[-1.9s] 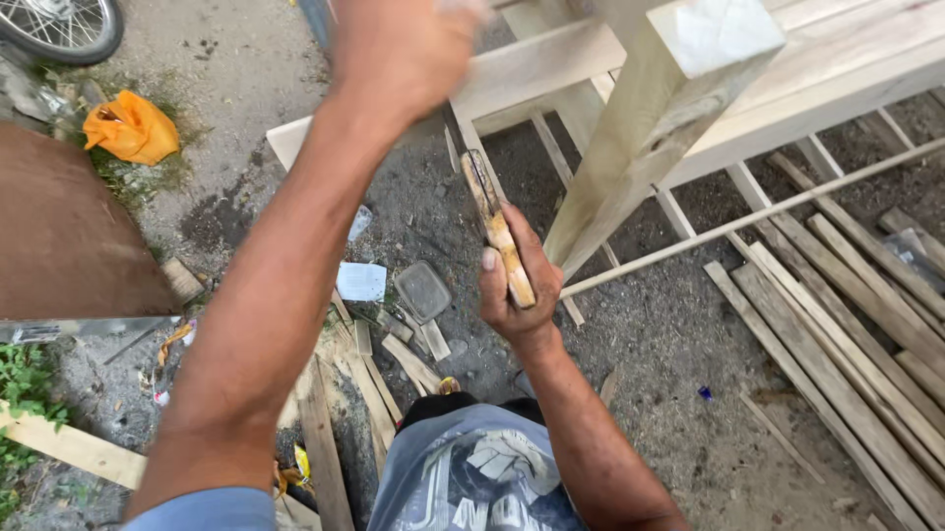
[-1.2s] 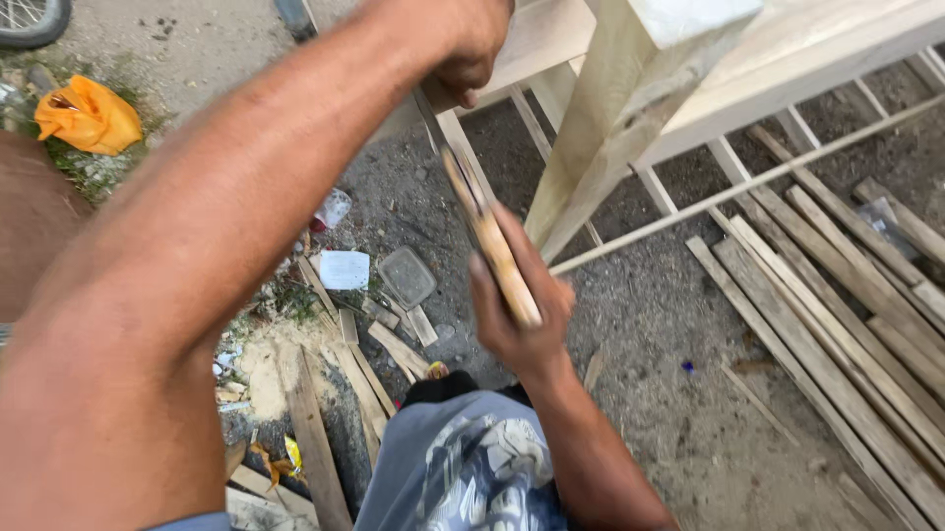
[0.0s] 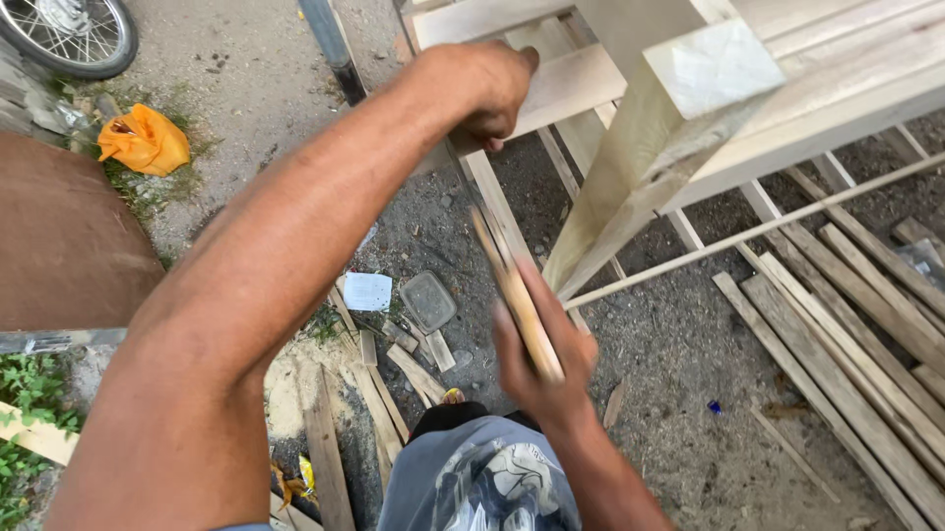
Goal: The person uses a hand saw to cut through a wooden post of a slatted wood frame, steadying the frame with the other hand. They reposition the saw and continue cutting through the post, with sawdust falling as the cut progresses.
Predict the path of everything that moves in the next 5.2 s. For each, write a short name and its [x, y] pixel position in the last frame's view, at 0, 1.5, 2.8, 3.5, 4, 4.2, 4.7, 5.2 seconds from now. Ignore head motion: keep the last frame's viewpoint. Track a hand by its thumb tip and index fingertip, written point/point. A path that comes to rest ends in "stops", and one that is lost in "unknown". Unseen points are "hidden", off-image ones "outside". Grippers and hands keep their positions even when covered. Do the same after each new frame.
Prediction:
hand saw with yellow wooden handle: [495, 254] [516, 214] [501, 176] [504, 174] [519, 164] [627, 124] outside outside
pale wooden slat: [487, 18] [487, 18] [487, 18] [487, 18] [487, 18] [487, 18] [465, 58] [460, 62]
left hand: [491, 143]/[513, 58] [530, 116]/[511, 80] [599, 94]/[590, 80] [572, 79]/[560, 69] outside [426, 80]/[413, 38] [554, 43]/outside [519, 77]/[517, 50]
right hand: [510, 319]/[530, 275] [522, 259]/[537, 217] [497, 215]/[513, 178] [501, 214]/[517, 178] [559, 232]/[574, 189] [653, 242]/[689, 181] [863, 11]/outside [765, 31]/outside

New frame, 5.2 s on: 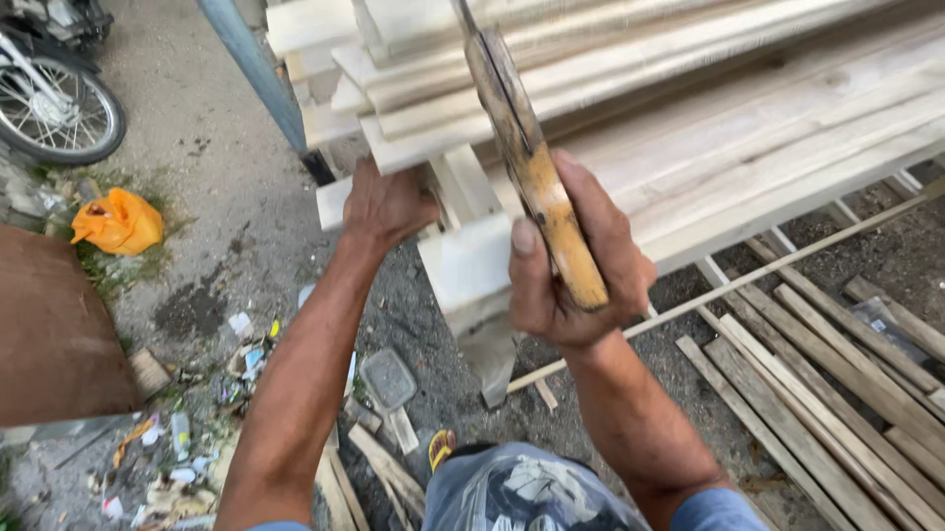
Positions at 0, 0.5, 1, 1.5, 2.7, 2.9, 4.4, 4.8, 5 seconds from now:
hand saw with yellow wooden handle: [517, 133] [511, 133] [534, 133] [575, 135] [590, 154] [588, 150] [570, 212] [561, 205] [567, 201]
pale wooden slat: [335, 202] [336, 185] [324, 194] [335, 196] [323, 198] [325, 197] [325, 191] [316, 193] [317, 192]
left hand: [422, 193]/[419, 169] [425, 182]/[427, 165] [425, 159]/[418, 135] [430, 184]/[410, 163] [400, 148]/[374, 108] [393, 141]/[381, 105] [433, 136]/[416, 121] [417, 142]/[397, 153] [433, 160]/[401, 151]
right hand: [541, 214]/[587, 158] [526, 238]/[579, 193] [538, 230]/[592, 186] [574, 238]/[624, 198] [591, 243]/[634, 196] [592, 239]/[637, 196] [554, 316]/[609, 272] [554, 308]/[611, 266] [565, 308]/[616, 260]

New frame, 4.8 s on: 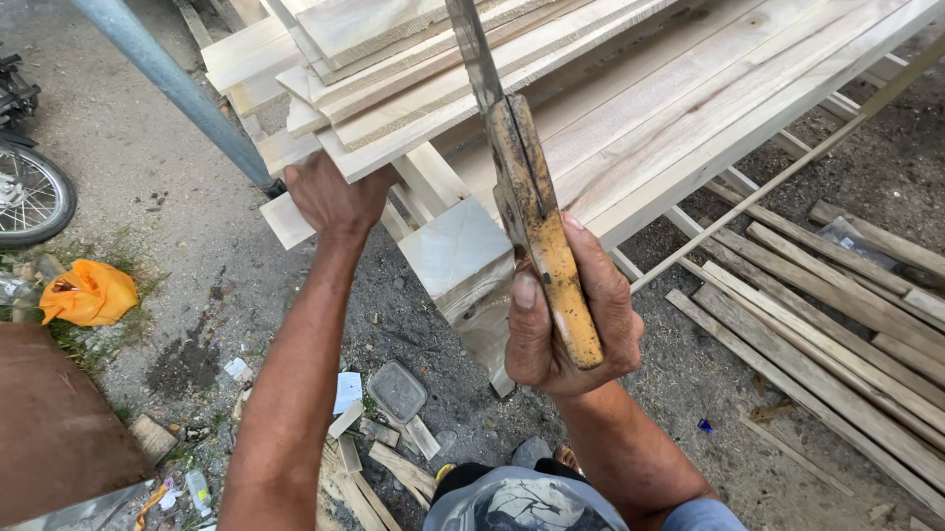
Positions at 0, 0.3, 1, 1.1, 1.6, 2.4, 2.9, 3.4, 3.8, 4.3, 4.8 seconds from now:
hand saw with yellow wooden handle: [524, 180] [528, 174] [322, 256] [319, 256] [321, 279] [403, 422] [370, 380] [365, 362] [307, 270] [286, 268] [297, 296]
pale wooden slat: [288, 220] [290, 218] [359, 184] [355, 186] [347, 193] [339, 195] [339, 194] [336, 195] [337, 191] [337, 190] [324, 195]
left hand: [377, 152]/[359, 166] [396, 166]/[363, 164] [295, 195]/[288, 200] [294, 201]/[285, 204] [275, 207]/[270, 217] [274, 200]/[274, 220] [268, 200]/[265, 223] [265, 205]/[263, 221] [258, 201]/[262, 216] [254, 198]/[259, 214] [240, 201]/[243, 215]
right hand: [538, 279]/[582, 228] [546, 274]/[584, 220] [347, 306]/[357, 267] [347, 310]/[355, 272] [343, 331]/[353, 296] [427, 476]/[425, 415] [389, 425]/[392, 368] [391, 411]/[393, 361] [342, 335]/[341, 292] [319, 324]/[321, 276] [327, 356]/[333, 305]

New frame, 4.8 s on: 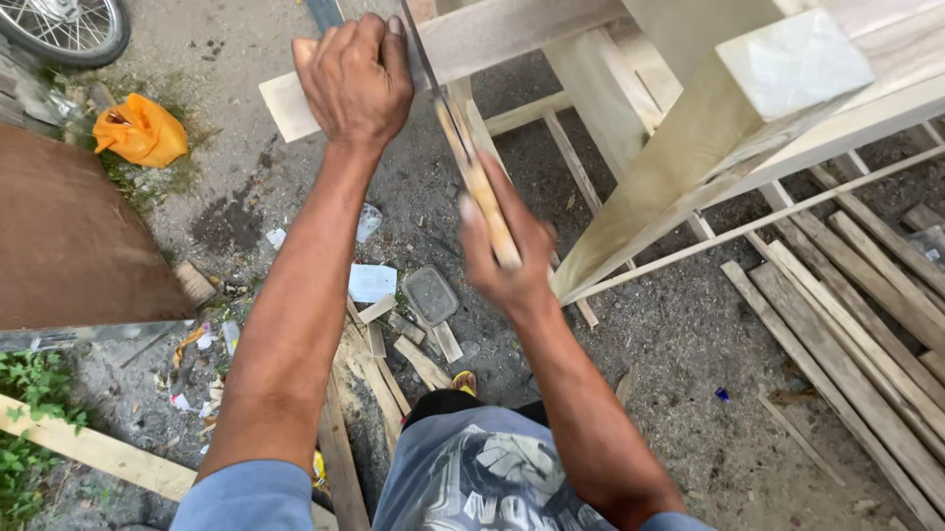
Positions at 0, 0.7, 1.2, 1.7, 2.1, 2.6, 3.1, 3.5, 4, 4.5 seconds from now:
hand saw with yellow wooden handle: [456, 136] [529, 310] [528, 301] [479, 190] [528, 315] [501, 207] [493, 163] [472, 164] [557, 340] [534, 300]
pale wooden slat: [480, 37] [478, 40] [481, 39] [517, 31] [545, 26] [575, 55] [577, 22] [555, 12] stops
right hand: [472, 211]/[490, 157] [533, 351]/[543, 296] [532, 336]/[543, 278] [492, 254]/[504, 205] [537, 355]/[546, 294] [517, 264]/[530, 212] [512, 236]/[521, 186] [476, 222]/[492, 166] [577, 384]/[582, 328] [551, 343]/[559, 290]

